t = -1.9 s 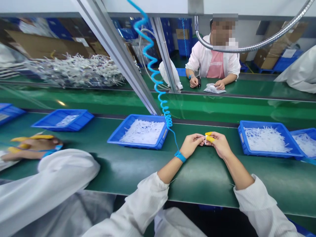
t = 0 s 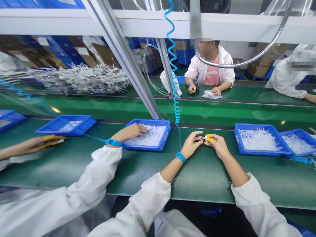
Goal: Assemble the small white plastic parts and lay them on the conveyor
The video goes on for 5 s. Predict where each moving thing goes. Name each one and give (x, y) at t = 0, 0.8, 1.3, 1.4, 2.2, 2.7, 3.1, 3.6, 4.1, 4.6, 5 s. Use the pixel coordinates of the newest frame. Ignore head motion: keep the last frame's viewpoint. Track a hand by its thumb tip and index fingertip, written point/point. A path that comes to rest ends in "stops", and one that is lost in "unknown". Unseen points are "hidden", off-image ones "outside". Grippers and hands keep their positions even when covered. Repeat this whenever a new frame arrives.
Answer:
left hand: (205, 142)/(203, 133) (206, 142)/(205, 142) (207, 143)/(206, 143) (207, 144)/(206, 143) (207, 141)/(207, 138) (207, 141)/(206, 139) (208, 141)/(207, 139) (208, 143)/(207, 142) (208, 143)/(207, 142) (208, 144)/(208, 142) (208, 142)/(207, 139)
right hand: (206, 138)/(206, 137) (242, 136)/(239, 137) (244, 137)/(238, 137) (245, 136)/(239, 135) (245, 128)/(245, 126) (212, 142)/(210, 140) (209, 141)/(209, 142) (208, 141)/(208, 144) (208, 143)/(208, 144) (207, 143)/(208, 145) (208, 141)/(208, 141)

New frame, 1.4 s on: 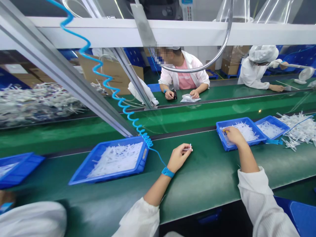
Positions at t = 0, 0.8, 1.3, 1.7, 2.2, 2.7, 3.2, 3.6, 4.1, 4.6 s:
right hand: (228, 132)/(223, 132) (225, 125)/(224, 123) (196, 146)/(194, 145) (192, 146)/(193, 147) (192, 146)/(193, 149) (192, 149)/(193, 149) (191, 149)/(193, 151) (192, 147)/(193, 146) (191, 150)/(193, 150) (193, 145)/(194, 145)

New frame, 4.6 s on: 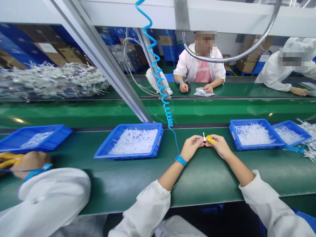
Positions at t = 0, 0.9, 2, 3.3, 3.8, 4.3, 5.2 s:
white plastic connector with thin tubes: (204, 138) (204, 141) (204, 139) (225, 183) outside (315, 172) (311, 173)
white plastic connector with thin tubes: hidden hidden (143, 171) (143, 171) (143, 171) (144, 171) (211, 154)
left hand: (205, 140)/(204, 139) (205, 142)/(205, 142) (204, 142)/(204, 138) (207, 153)/(215, 157) (210, 157)/(215, 158) (151, 172)/(150, 164) (213, 155)/(214, 147)
right hand: (206, 140)/(206, 139) (204, 142)/(205, 142) (207, 138)/(206, 139) (239, 186)/(234, 186) outside unknown

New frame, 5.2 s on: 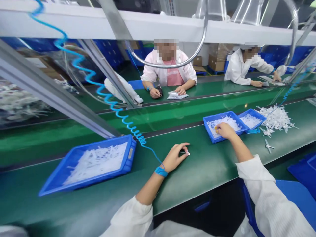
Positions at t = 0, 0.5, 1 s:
left hand: (190, 154)/(191, 145) (185, 148)/(186, 147) (185, 147)/(184, 148)

